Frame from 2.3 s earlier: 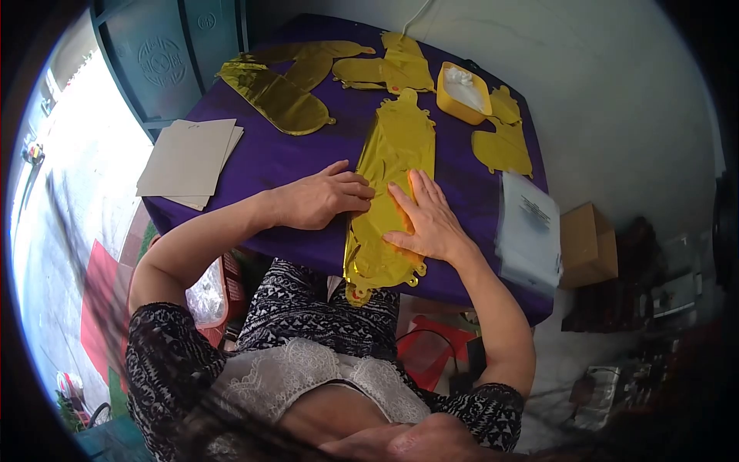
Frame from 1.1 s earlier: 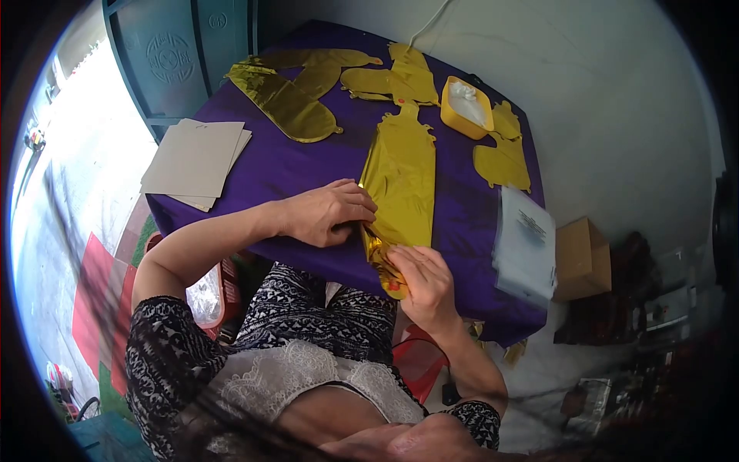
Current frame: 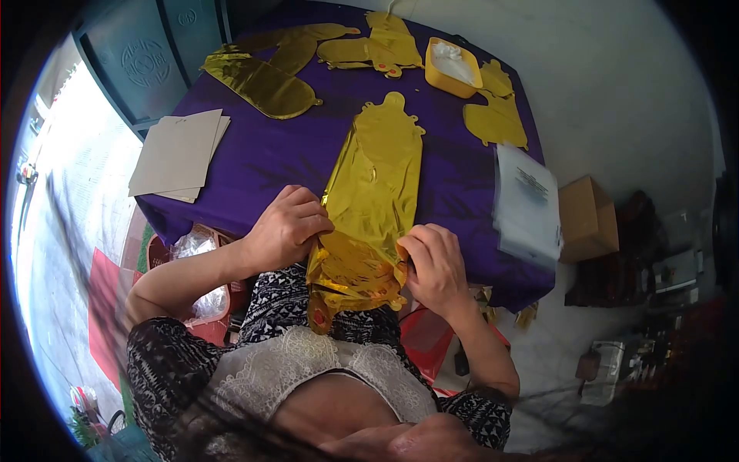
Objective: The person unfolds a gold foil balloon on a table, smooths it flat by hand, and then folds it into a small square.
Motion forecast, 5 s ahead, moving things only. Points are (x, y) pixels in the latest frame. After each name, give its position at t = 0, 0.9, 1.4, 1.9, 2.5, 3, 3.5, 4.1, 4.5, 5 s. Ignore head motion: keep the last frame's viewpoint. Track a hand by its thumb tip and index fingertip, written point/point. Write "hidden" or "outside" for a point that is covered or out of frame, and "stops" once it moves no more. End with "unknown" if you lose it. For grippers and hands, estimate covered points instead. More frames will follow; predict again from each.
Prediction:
gold foil balloon: (369, 214) (384, 173) (395, 176) (395, 186) (394, 182) (387, 181) (391, 179) (394, 188) (368, 215) (355, 260)
left hand: (317, 232)/(327, 227) (342, 198)/(339, 185) (355, 198)/(348, 189) (350, 211)/(341, 200) (349, 213)/(341, 201) (336, 202)/(335, 177) (342, 258)/(350, 199) (354, 190)/(330, 194) (325, 227)/(337, 246) (311, 285)/(323, 274)
right hand: (409, 258)/(405, 239) (411, 225)/(435, 187) (413, 234)/(437, 197) (416, 247)/(435, 216) (383, 263)/(405, 214) (367, 274)/(381, 224) (368, 272)/(381, 223) (393, 254)/(391, 230) (375, 289)/(371, 270) (424, 307)/(416, 291)

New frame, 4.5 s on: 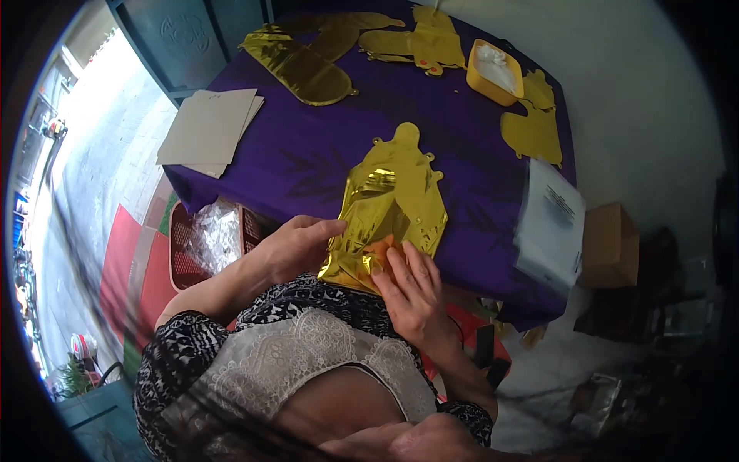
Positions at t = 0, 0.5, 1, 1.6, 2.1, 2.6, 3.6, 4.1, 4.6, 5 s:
gold foil balloon: (388, 214) (369, 255) (364, 267) (362, 261) (360, 269) (418, 198) (428, 128) (410, 166) (419, 169) (423, 173)
left hand: (343, 220)/(353, 239) (322, 272)/(336, 264) (316, 291)/(325, 284) (314, 259)/(327, 268) (324, 282)/(337, 267) (370, 197)/(390, 176) (345, 168)/(387, 103) (340, 214)/(374, 185) (358, 252)/(419, 201) (356, 254)/(397, 222)
right hand: (384, 286)/(381, 268) (429, 312)/(425, 295) (404, 293)/(395, 296) (398, 286)/(391, 292) (390, 299)/(388, 276) (442, 235)/(453, 211) (483, 125)/(477, 123) (469, 149)/(484, 132) (454, 167)/(458, 153) (450, 138)/(449, 134)

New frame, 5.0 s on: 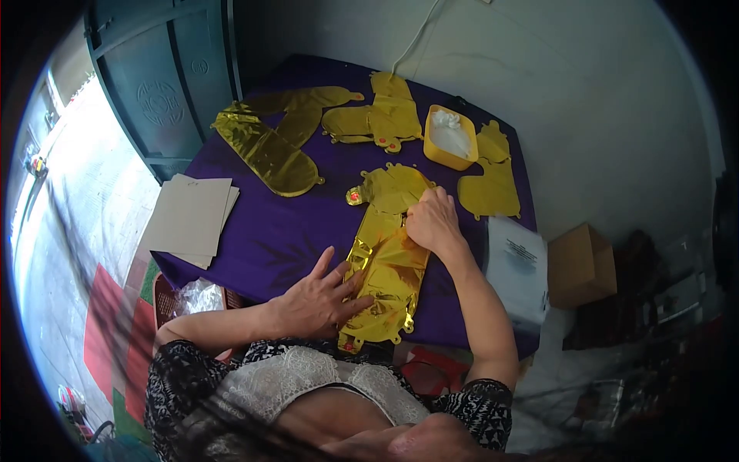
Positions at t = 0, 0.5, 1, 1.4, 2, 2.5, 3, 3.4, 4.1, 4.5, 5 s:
gold foil balloon: (390, 252) (395, 245) (393, 248) (405, 253) (413, 252) (404, 254) (405, 256) (405, 258) (407, 257) (416, 258) (420, 257)
left hand: (338, 329)/(371, 300) (341, 330)/(373, 300) (346, 329)/(392, 307) (342, 326)/(386, 294) (347, 341)/(381, 298) (382, 252)/(383, 211) (382, 272)/(391, 224) (378, 290)/(391, 225) unknown
right hand: (412, 215)/(411, 209) (432, 188)/(436, 170) (402, 270)/(386, 260) (479, 290)/(470, 289) (438, 295)/(437, 275) (421, 299)/(423, 279) (430, 295)/(429, 276) (430, 294)/(430, 275) (385, 328)/(383, 300) (385, 328)/(384, 301) (411, 321)/(411, 296)

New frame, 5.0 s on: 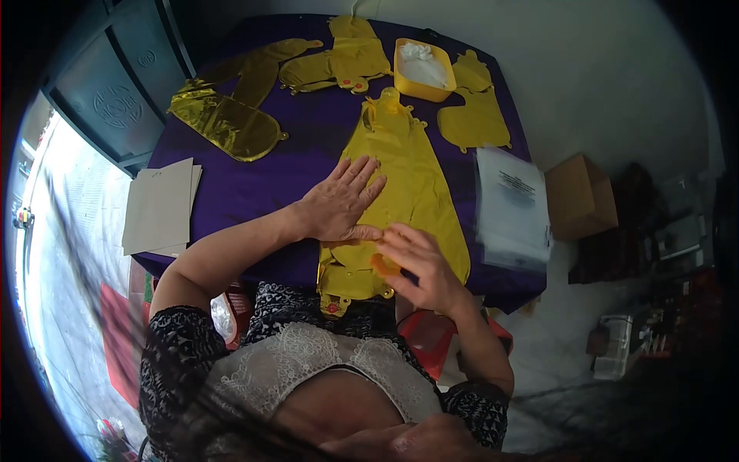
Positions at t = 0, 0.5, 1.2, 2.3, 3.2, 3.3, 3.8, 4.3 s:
left hand: (379, 238)/(379, 174) (375, 253)/(378, 175) unknown
right hand: (392, 271)/(388, 244) (458, 256)/(470, 259) (461, 230)/(463, 211) (418, 251)/(411, 240) (418, 252)/(409, 241) (418, 253)/(407, 241) (418, 256)/(407, 240) (455, 247)/(464, 240)

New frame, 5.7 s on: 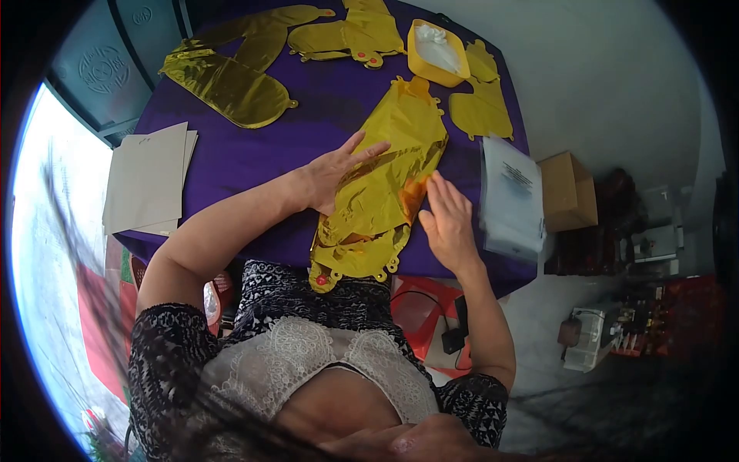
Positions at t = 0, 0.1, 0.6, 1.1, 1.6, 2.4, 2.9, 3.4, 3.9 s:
left hand: (344, 217)/(386, 174) (347, 220)/(387, 170) (345, 217)/(392, 183) (343, 216)/(389, 177) (347, 217)/(400, 163) (348, 217)/(406, 146) (347, 173)/(373, 168) (335, 188)/(357, 182) (333, 183)/(356, 182)
right hand: (423, 212)/(433, 181) (411, 216)/(422, 181) (397, 222)/(402, 182) (391, 228)/(407, 173) (380, 234)/(395, 177) (374, 242)/(377, 191) (374, 242)/(377, 193) (378, 242)/(384, 188) (397, 270)/(400, 213)

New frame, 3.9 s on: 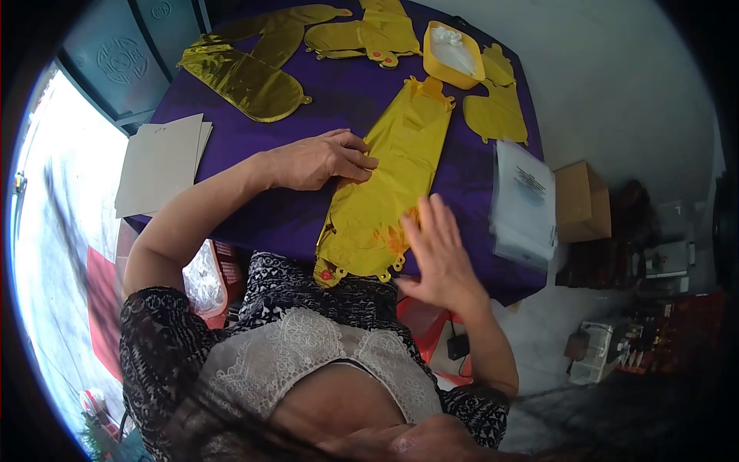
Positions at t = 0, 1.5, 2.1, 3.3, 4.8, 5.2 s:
gold foil balloon: (385, 185) (391, 186) (388, 202) (390, 165) (385, 159) (379, 158)
left hand: (342, 179)/(366, 179) (339, 206)/(363, 193) (326, 223)/(347, 211) (341, 189)/(340, 158) (381, 208)/(371, 152) (382, 208)/(370, 152)
right hand: (403, 269)/(408, 211) (396, 263)/(394, 237) (410, 255)/(410, 235) (411, 219)/(428, 194) (413, 213)/(421, 194) (368, 187)/(375, 145)

